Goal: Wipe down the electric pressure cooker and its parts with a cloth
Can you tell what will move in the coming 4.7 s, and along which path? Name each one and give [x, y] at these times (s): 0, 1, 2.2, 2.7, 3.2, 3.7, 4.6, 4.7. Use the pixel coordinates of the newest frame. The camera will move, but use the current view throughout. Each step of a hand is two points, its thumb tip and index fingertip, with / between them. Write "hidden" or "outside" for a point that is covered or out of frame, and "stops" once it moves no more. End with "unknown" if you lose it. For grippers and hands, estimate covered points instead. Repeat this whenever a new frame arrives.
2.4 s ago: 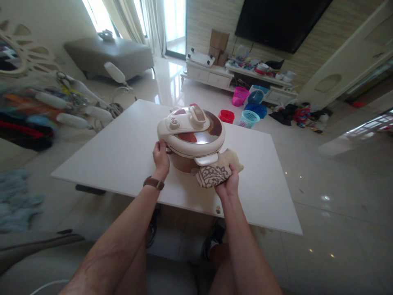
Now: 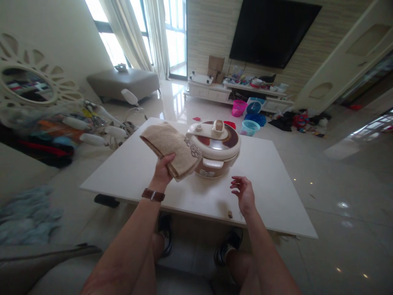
beige cloth with brown pattern: [172, 149] [184, 122] [205, 140] [207, 157] [182, 146] [189, 166] [197, 173] [197, 174]
left hand: [176, 153]/[178, 148] [194, 129]/[191, 128] [203, 153]/[203, 140] [206, 170]/[207, 158] [192, 151]/[191, 154] [197, 164]/[197, 164] [202, 170]/[203, 171] [200, 169]/[204, 169]
right hand: [242, 176]/[234, 178] [225, 174]/[221, 176] [236, 178]/[232, 181] [235, 177]/[231, 180] [234, 177]/[231, 180] [235, 173]/[232, 175] [232, 167]/[230, 168] [233, 167]/[231, 168]

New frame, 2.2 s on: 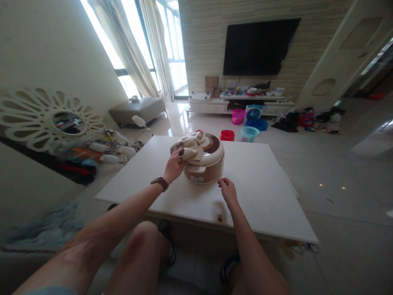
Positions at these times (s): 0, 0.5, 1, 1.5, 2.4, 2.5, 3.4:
beige cloth with brown pattern: [189, 149] [192, 164] [173, 157] [181, 173] [188, 179] [188, 180] [178, 158]
left hand: [187, 160]/[188, 149] [191, 175]/[192, 164] [181, 160]/[182, 162] [188, 172]/[189, 171] [192, 176]/[195, 177] [190, 176]/[196, 176] [184, 166]/[181, 161]
right hand: [219, 180]/[218, 184] [218, 180]/[217, 183] [218, 180]/[217, 183] [218, 176]/[218, 179] [216, 170]/[216, 172] stops

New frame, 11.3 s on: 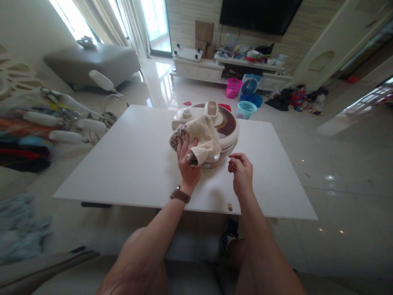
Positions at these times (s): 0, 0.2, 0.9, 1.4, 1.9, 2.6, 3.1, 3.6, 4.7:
cream and brown electric pressure cooker: [209, 135] [209, 135] [209, 135] [209, 135] [209, 135] [209, 135] [209, 135] [209, 135] [200, 137]
beige cloth with brown pattern: [198, 140] [192, 138] [177, 135] [199, 144] [181, 136] [179, 158] [213, 184] [252, 180] [216, 131]
left hand: [201, 153]/[198, 140] [198, 151]/[193, 138] [184, 145]/[180, 140] [202, 158]/[198, 144] [187, 148]/[186, 145] [188, 158]/[186, 156] [204, 175]/[213, 176] [219, 175]/[221, 177] [205, 155]/[205, 164]
right hand: [231, 159]/[230, 158] [229, 163]/[227, 162] [226, 166]/[225, 166] [227, 167]/[226, 166] [228, 166]/[227, 165] [227, 166]/[226, 166] [231, 175]/[228, 183] [264, 179]/[261, 174] [208, 151]/[206, 134]

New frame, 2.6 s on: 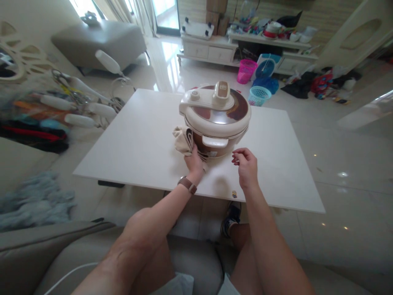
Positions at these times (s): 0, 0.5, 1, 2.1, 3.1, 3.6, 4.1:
cream and brown electric pressure cooker: [218, 120] [218, 120] [218, 120] [208, 120] [208, 124] stops
beige cloth with brown pattern: [186, 143] [219, 170] [261, 169] [226, 115] stops
left hand: [194, 143]/[193, 142] [211, 161]/[220, 162] [226, 162]/[227, 164] [212, 140]/[212, 150] unknown
right hand: [235, 153]/[234, 153] [239, 163]/[235, 170] [274, 168]/[271, 163] [216, 136]/[215, 117] stops

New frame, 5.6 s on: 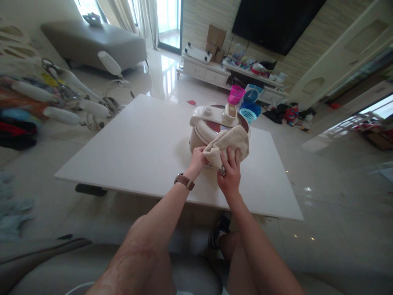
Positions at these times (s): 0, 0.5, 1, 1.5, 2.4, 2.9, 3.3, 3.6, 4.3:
cream and brown electric pressure cooker: [218, 136] [222, 134] [225, 134] [226, 134] [227, 135] [226, 134] [217, 136] [208, 136] [209, 135]
beige cloth with brown pattern: [228, 146] [238, 161] [246, 163] [241, 157] [235, 161] [238, 160] [244, 160] stops
left hand: [216, 146]/[213, 155] [219, 147]/[211, 154] [218, 148]/[210, 154] [216, 148]/[209, 153] [219, 148]/[212, 158] [226, 153]/[221, 160] [195, 148]/[189, 154] [180, 141]/[176, 144] [188, 139]/[183, 134]
right hand: [223, 166]/[221, 149] [237, 158]/[235, 157] [246, 159]/[244, 158] [241, 155]/[238, 155] [236, 158]/[233, 158] [237, 157]/[236, 156] [244, 158]/[243, 158] stops

